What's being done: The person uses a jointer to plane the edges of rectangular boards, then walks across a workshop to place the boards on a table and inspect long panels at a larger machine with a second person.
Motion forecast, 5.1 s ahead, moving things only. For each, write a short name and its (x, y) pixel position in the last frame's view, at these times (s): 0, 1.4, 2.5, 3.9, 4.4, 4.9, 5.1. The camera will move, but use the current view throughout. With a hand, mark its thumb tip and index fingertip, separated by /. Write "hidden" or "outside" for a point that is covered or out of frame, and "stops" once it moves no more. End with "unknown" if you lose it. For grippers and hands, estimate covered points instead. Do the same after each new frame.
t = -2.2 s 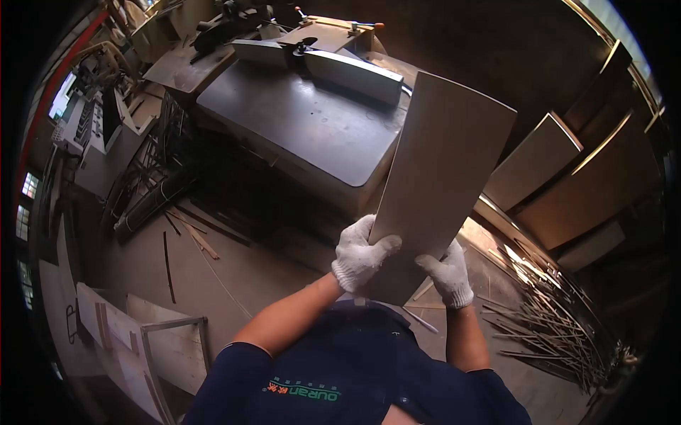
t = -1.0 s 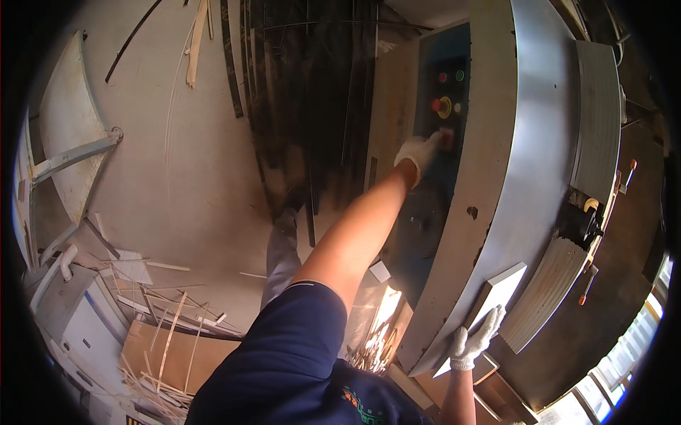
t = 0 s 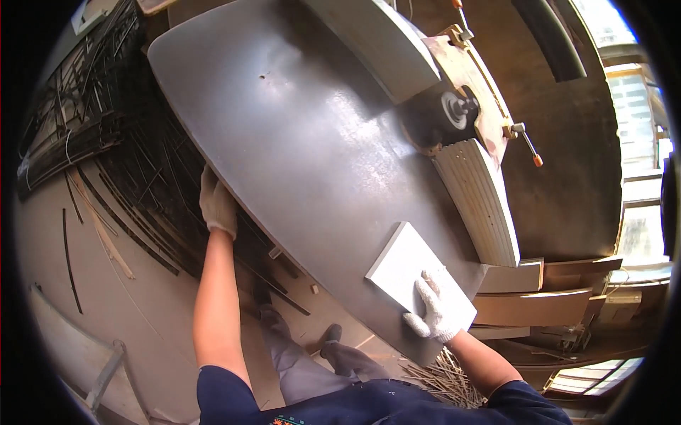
plain white board: (419, 282) (439, 251) (429, 224) (402, 188) (408, 181) (406, 189) (397, 217)
left hand: (229, 182)/(219, 166) (425, 219)/(414, 189) (413, 191)/(406, 153) (366, 106)/(348, 73) (339, 131)/(324, 99) (366, 122)/(343, 82) (342, 157)/(318, 107)
right hand: (407, 317)/(420, 281) (455, 301)/(470, 278) (447, 287)/(458, 263) (429, 253)/(440, 231) (426, 262)/(435, 239) (433, 260)/(442, 244) (438, 278)/(444, 261)

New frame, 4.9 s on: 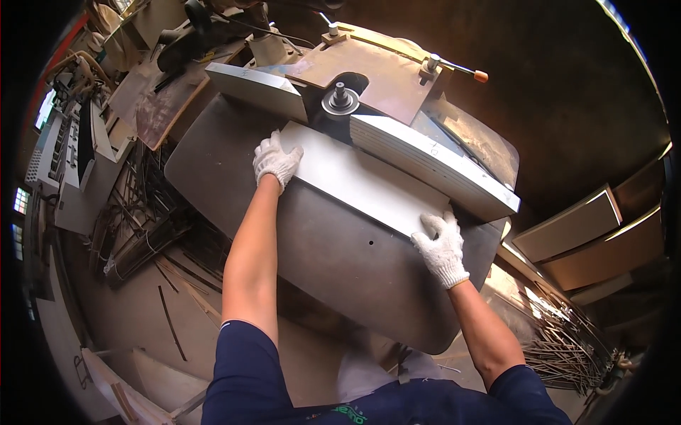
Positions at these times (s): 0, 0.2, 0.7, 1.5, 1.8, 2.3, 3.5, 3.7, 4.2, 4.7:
plain white board: (362, 183) (356, 210) (349, 276) (370, 246) stops
black edge profile strip: hidden hidden hidden hidden hidden hidden (169, 80) (169, 80) (169, 80) (152, 98)
pair of white work gloves: hidden hidden hidden hidden hidden (504, 255) (197, 308) (168, 240) (154, 113) (154, 113)
left hand: (300, 150)/(275, 132) (287, 184)/(260, 160) (224, 228)/(255, 216) (347, 265)/(379, 264) (493, 261)/(505, 237) (476, 289)/(437, 249) (165, 312)/(186, 299) (142, 279)/(154, 255) (184, 335)/(185, 342) (169, 289)/(172, 295)
right hand: (413, 237)/(427, 218) (424, 254)/(434, 235) (471, 312)/(463, 291) (453, 293)/(449, 270) (489, 226)/(476, 233) (520, 235)/(498, 237) (190, 316)/(195, 302) (166, 226)/(167, 219) (186, 86)/(182, 76) (164, 97)/(166, 96)

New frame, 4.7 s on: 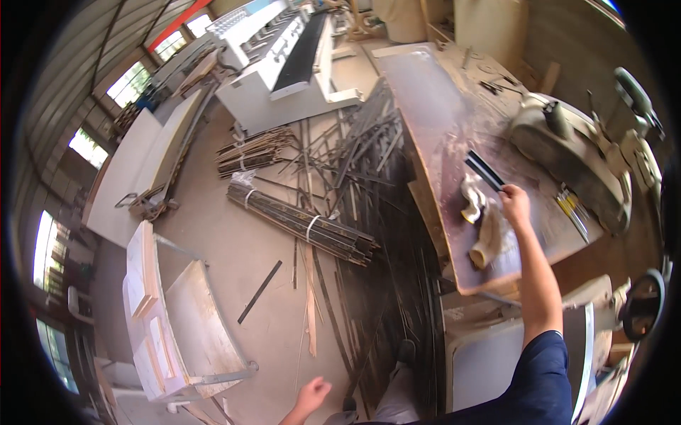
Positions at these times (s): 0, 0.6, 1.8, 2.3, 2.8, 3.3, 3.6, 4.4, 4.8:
black edge profile strip: (485, 171) outside outside outside outside outside outside outside outside
left hand: (330, 386)/(322, 381) outside/(369, 422) outside outside outside outside outside outside outside
right hand: (501, 195)/(502, 190) outside unknown

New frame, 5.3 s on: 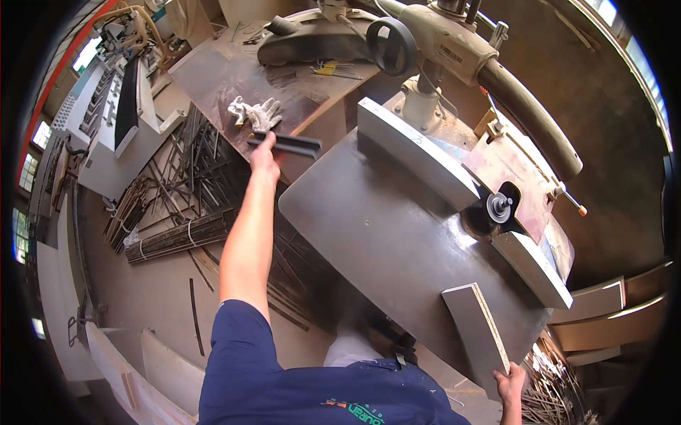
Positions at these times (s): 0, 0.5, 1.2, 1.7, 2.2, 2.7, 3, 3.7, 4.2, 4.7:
plain white board: (479, 335) (443, 366) outside outside outside outside outside hidden hidden hidden
white board with orange lettering: hidden hidden (163, 414) (163, 414) (163, 414) (163, 414) (163, 414) outside outside (288, 421)
left hand: (269, 132)/(273, 134) (368, 252)/(371, 256) (410, 408)/(416, 400) outside outside outside outside outside outside outside
right hand: (496, 374)/(501, 370) (454, 417)/(460, 417) outside outside outside (227, 423)/(227, 420) (182, 411)/(186, 406) outside unknown

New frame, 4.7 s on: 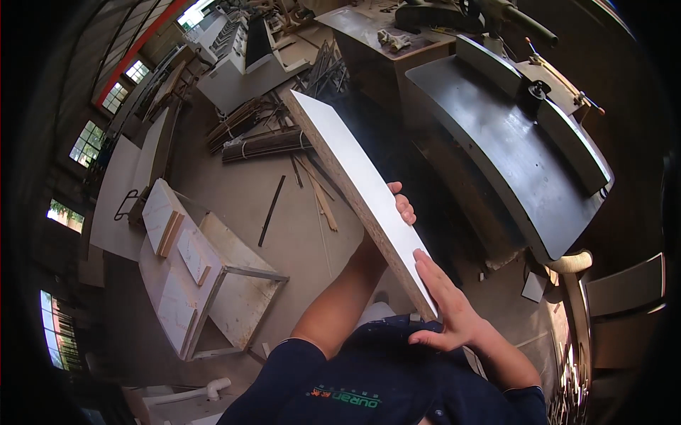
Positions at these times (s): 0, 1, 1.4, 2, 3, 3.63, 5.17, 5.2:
white board with orange lettering: (362, 197) (470, 162) (568, 201) (543, 243) (606, 247) (563, 241) (555, 244) (555, 246)
left hand: (360, 193)/(399, 182) (469, 135)/(488, 141) (550, 220)/(539, 201) (606, 292)/(639, 238) (535, 276)/(567, 220) unknown
right hand: (406, 334)/(417, 264) (525, 253)/(540, 222) (572, 236)/(567, 211) (582, 260)/(575, 230) (618, 269)/(622, 243) (579, 268)/(589, 251) (611, 258)/(605, 235) (611, 257)/(605, 235)

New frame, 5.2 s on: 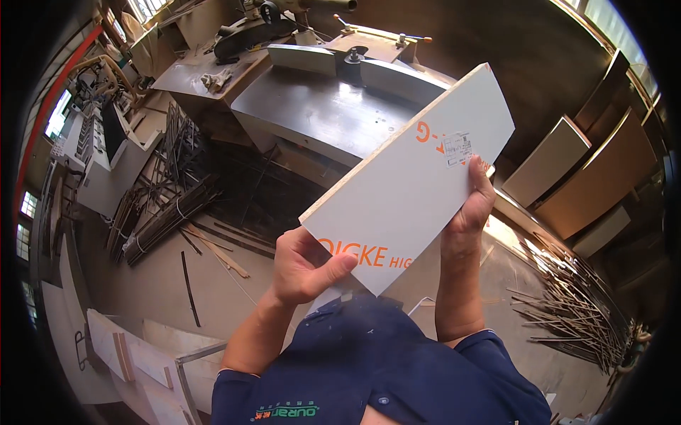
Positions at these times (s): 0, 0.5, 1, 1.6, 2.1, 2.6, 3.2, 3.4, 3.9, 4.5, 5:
white board with orange lettering: (413, 183) (413, 189) (372, 182) (307, 145) (276, 149) (272, 146) (309, 164) (317, 167) (334, 139) (348, 98) (308, 161)
left hand: (352, 262)/(351, 224) (330, 252)/(351, 206) (346, 219)/(354, 220) (291, 186)/(322, 169) (244, 158)/(271, 143) (238, 142)/(261, 126) (268, 168)/(289, 151) (278, 169)/(297, 155) (277, 129)/(290, 128) (267, 85)/(273, 86) (229, 181)/(235, 178)
right hand: (475, 156)/(456, 142) (459, 154)/(440, 141) (405, 115)/(440, 66) (342, 220)/(363, 134) (372, 278)/(373, 217) (394, 283)/(400, 241) (393, 200)/(382, 190) (402, 197)/(390, 187) (421, 167)/(407, 162) (435, 124)/(418, 121) (399, 181)/(369, 168)

